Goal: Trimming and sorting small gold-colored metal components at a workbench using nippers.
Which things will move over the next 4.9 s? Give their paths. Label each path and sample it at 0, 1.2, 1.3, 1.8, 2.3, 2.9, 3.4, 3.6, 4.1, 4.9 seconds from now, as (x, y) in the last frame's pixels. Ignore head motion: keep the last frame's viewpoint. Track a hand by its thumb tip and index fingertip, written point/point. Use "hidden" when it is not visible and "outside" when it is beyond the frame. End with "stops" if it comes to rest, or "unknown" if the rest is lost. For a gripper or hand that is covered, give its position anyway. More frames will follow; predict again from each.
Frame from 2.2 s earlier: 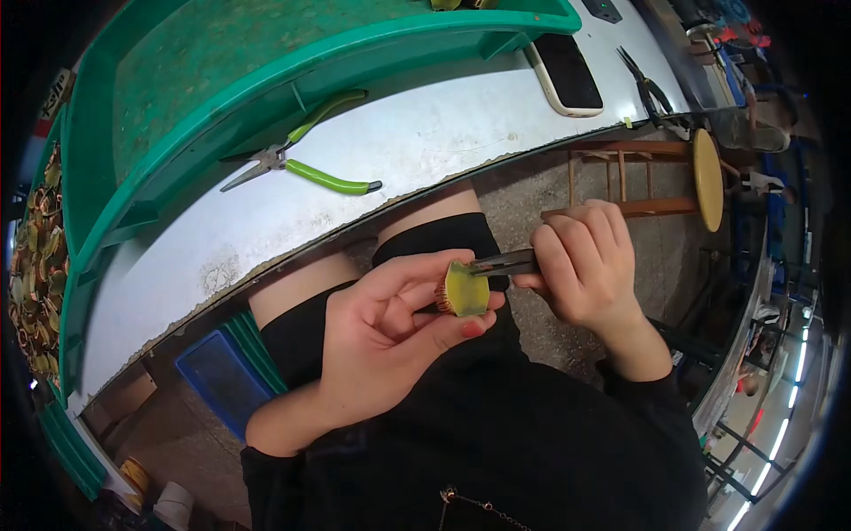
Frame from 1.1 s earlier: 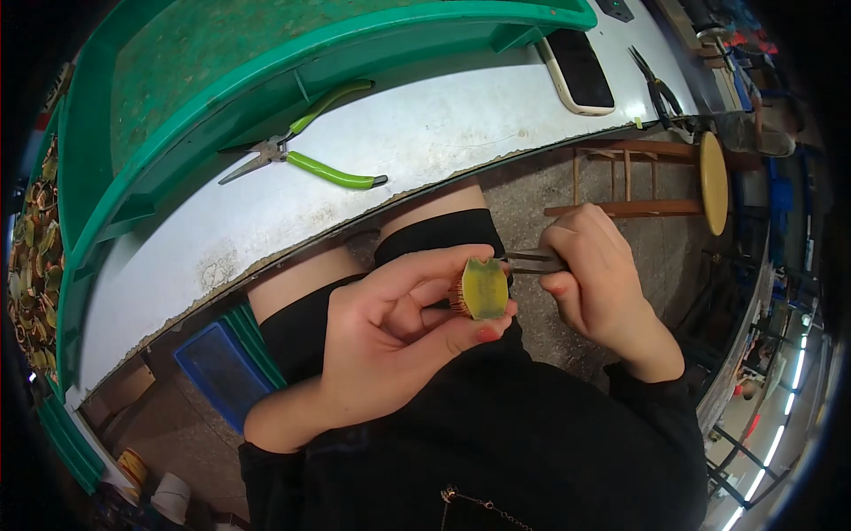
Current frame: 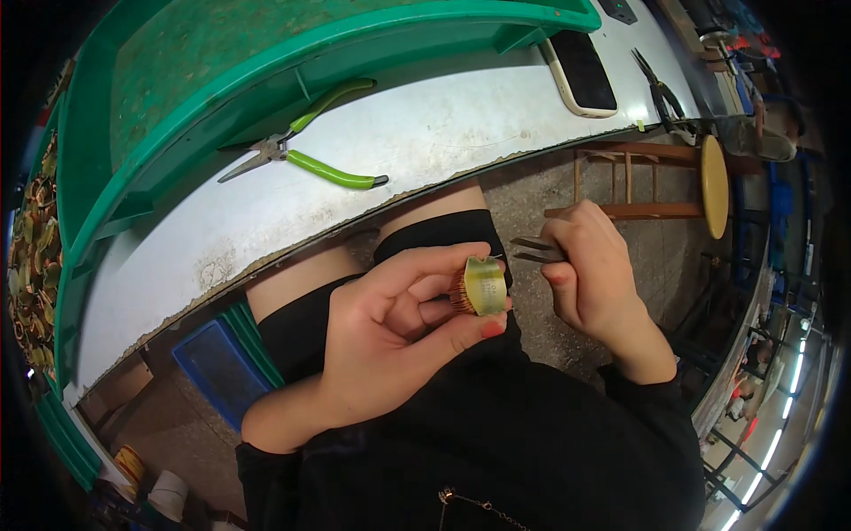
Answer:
yellow-handled flat-nose pliers: (551, 251) (543, 293) (540, 298) (526, 301) (604, 224) (533, 199) (524, 192) (529, 188) (519, 185) (523, 195)
copper coil with yellow base: (480, 287) (476, 283) (481, 288) (486, 284) (372, 218) hidden hidden hidden hidden hidden
left hand: (487, 330)/(482, 245) (486, 337)/(482, 254) (487, 341)/(481, 256) (490, 331)/(489, 250) (414, 292)/(381, 174) unknown
right hand: (512, 268)/(530, 242) (532, 303)/(537, 280) (526, 309)/(532, 284) (509, 317)/(528, 282) (617, 222)/(572, 246) (539, 203)/(509, 220) (523, 196)/(506, 215) (531, 193)/(514, 209) (523, 191)/(504, 208) (520, 199)/(509, 225)

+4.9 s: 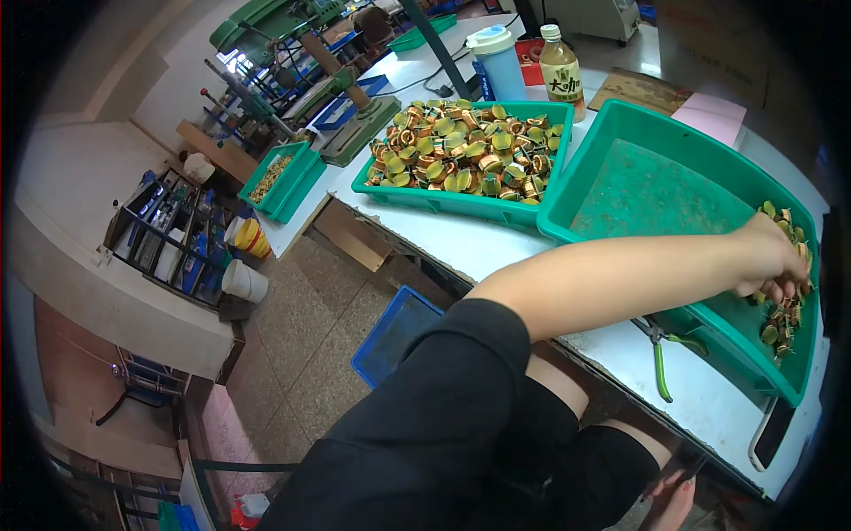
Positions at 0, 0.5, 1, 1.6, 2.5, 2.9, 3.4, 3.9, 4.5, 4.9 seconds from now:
yellow-handled flat-nose pliers: (686, 475) (643, 518) (658, 505) (676, 481) (668, 473) (672, 467) (686, 483) (667, 474) stops
copper coil with yellow base: hidden (719, 359) (661, 427) (652, 457) (651, 457) (651, 454) (654, 450) (654, 462) (652, 472) (659, 463)
copper coil with yellow base: hidden hidden (633, 406) (640, 432) (633, 433) (627, 433) (637, 426) (640, 433) stops
left hand: (793, 269)/(794, 273) (705, 360)/(729, 337) (643, 448)/(680, 409) (638, 439)/(654, 445) (636, 471)/(665, 443) (629, 479)/(660, 437) (639, 456)/(660, 436) (646, 447)/(658, 442) (647, 462)/(657, 454) (643, 481)/(665, 444)
right hand: (682, 476)/(664, 484) (659, 511)/(639, 499) (644, 514)/(647, 482) (660, 478)/(681, 471) (659, 468)/(677, 473) (664, 465)/(684, 468) (675, 478)/(686, 475) (658, 473)/(674, 468) (654, 479)/(670, 477) (656, 477)/(672, 480)

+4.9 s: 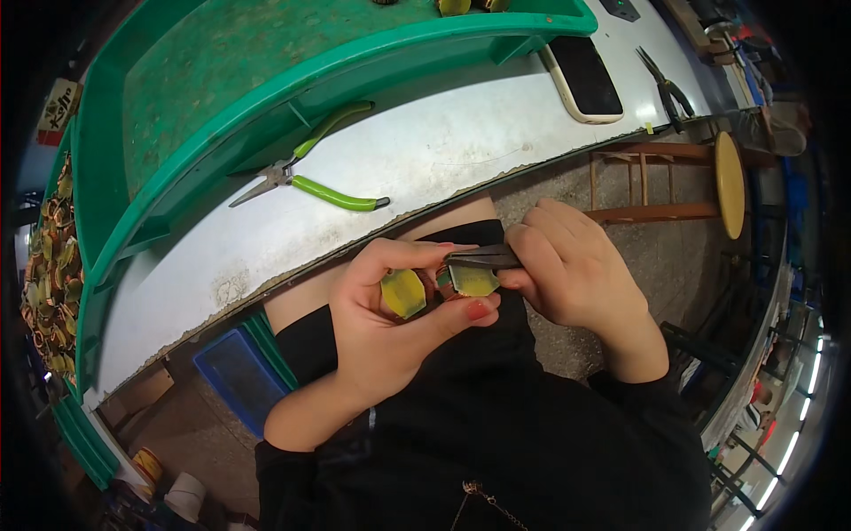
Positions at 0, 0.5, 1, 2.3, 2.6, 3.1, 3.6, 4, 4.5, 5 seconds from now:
yellow-handled flat-nose pliers: (501, 258) (562, 218) (518, 277) (519, 275) (514, 282) (516, 285) (515, 268) (513, 262) (520, 251) (529, 264)
copper coil with yellow base: (469, 275) (454, 266) (463, 280) (466, 310) (474, 307) (477, 313) (473, 291) (469, 288) (472, 275) (479, 292)
copper coil with yellow base: (403, 292) (393, 276) (402, 291) (412, 301) (421, 293) (423, 297) (406, 300) (406, 305) (411, 294) (420, 303)
left hand: (477, 313)/(448, 249) (472, 305)/(438, 240) (473, 324)/(438, 259) (433, 317)/(467, 287) (441, 293)/(482, 289) (448, 295)/(483, 290) (482, 334)/(456, 260) (477, 332)/(443, 268) (485, 321)/(442, 259) (488, 340)/(445, 279)
right hand: (494, 269)/(518, 250) (519, 268)/(525, 248) (507, 290)/(523, 261) (534, 280)/(537, 294) (527, 286)/(527, 296) (525, 296)/(526, 299) (520, 281)/(531, 279) (507, 281)/(524, 271) (508, 280)/(524, 267) (508, 276)/(520, 259)

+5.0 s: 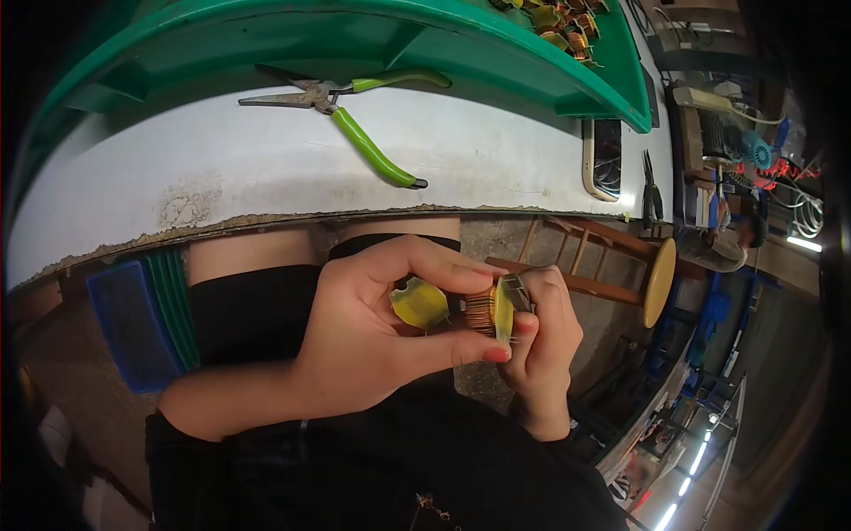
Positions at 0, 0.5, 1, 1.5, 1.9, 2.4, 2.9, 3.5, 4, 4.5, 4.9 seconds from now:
yellow-handled flat-nose pliers: (520, 297) (524, 293) (529, 294) (523, 281) (539, 331) (528, 327) (528, 333) (537, 334) (531, 343) (583, 259) (542, 237)
copper coil with yellow base: (491, 311) (492, 312) (497, 312) (493, 294) (495, 301) (489, 300) (487, 305) (498, 318) (492, 329) hidden hidden
copper coil with yellow base: (420, 304) (423, 308) (432, 305) (432, 294) (430, 296) (424, 295) (421, 299) (439, 311) (422, 322) hidden hidden
left hand: (475, 360)/(470, 288) (479, 363)/(473, 298) (484, 363)/(482, 298) (482, 348)/(476, 288) (484, 355)/(473, 285) (478, 352)/(470, 285) (481, 353)/(471, 291) (495, 361)/(482, 306) (493, 361)/(478, 315) unknown
right hand: (502, 302)/(507, 289) (496, 301)/(510, 285) (513, 303)/(509, 289) (498, 294)/(507, 283) (534, 334)/(511, 315) (515, 340)/(502, 313) (505, 341)/(502, 309) (499, 347)/(511, 315) (484, 348)/(506, 318) (585, 254)/(545, 267) (558, 243)/(518, 257)

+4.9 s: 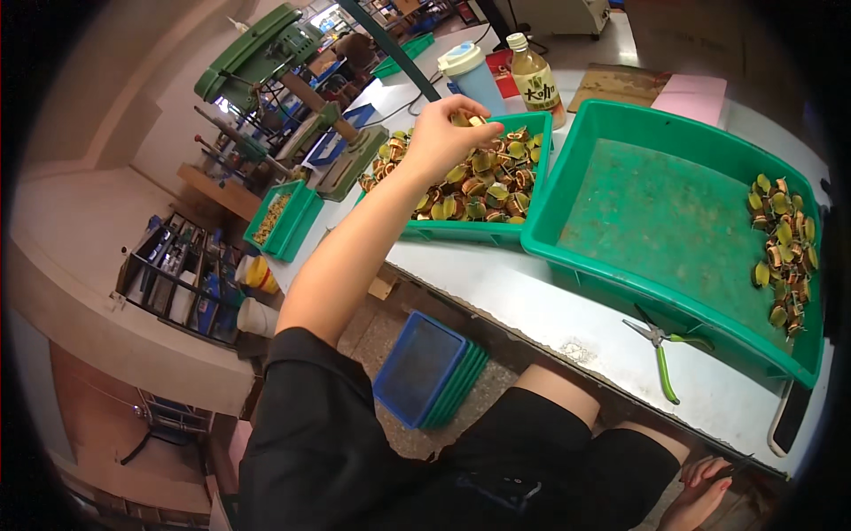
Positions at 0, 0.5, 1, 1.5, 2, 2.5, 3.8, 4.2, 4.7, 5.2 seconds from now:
yellow-handled flat-nose pliers: (725, 473) (714, 476) (714, 487) (711, 496) (697, 496) (674, 487) (660, 476) (660, 476) (661, 471) (696, 475)
copper coil with yellow base: (459, 121) (482, 133) hidden hidden hidden hidden hidden hidden hidden hidden
copper coil with yellow base: (761, 275) (761, 275) (761, 275) (757, 271) (749, 262) (657, 417) (644, 463) (642, 463) (646, 459) (655, 450)
left hand: (499, 126)/(488, 118) (495, 146)/(483, 135) (577, 144)/(571, 138) (745, 295)/(748, 260) (745, 291)/(738, 253) (638, 451)/(659, 402) (620, 478)/(647, 450) (620, 479)/(646, 452) (626, 477)/(648, 448) (639, 467)/(658, 441)
right hand: (731, 480)/(703, 483) (724, 480)/(699, 482) (713, 490)/(697, 488) (709, 501)/(688, 498) (718, 492)/(699, 487) (671, 496)/(656, 479) (650, 478)/(662, 472) (651, 478)/(662, 472) (652, 471)/(667, 471) (672, 479)/(677, 476)

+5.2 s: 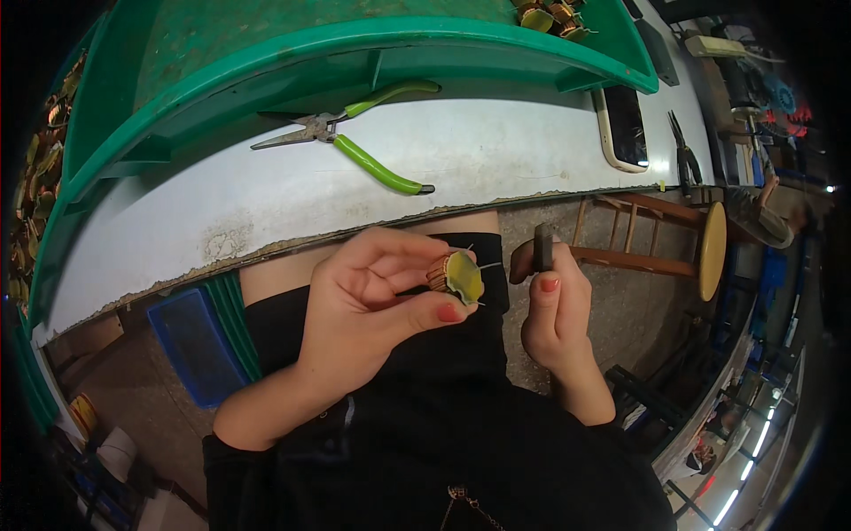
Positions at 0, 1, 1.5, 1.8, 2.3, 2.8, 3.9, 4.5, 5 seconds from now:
yellow-handled flat-nose pliers: (543, 252) (502, 283) (494, 275) (492, 268) (508, 298) (502, 304) (511, 282) (509, 284) (513, 277)
copper coil with yellow base: (456, 276) (474, 299) (462, 286) (456, 278) (464, 287) (468, 295) (470, 301) (473, 305) (477, 297)
left hand: (454, 313)/(449, 260) (454, 303)/(475, 269) (462, 322)/(457, 251) (461, 318)/(450, 249) (463, 329)/(453, 257) (463, 335)/(464, 279) (448, 288)/(481, 294) (451, 290)/(483, 287) (473, 340)/(464, 262)
right hand: (513, 278)/(515, 266) (486, 292)/(500, 274) (475, 287)/(496, 267) (484, 284)/(501, 264) (492, 309)/(502, 279) (478, 317)/(502, 285) (509, 298)/(508, 293) (505, 299)/(511, 287) (504, 293)/(513, 283)

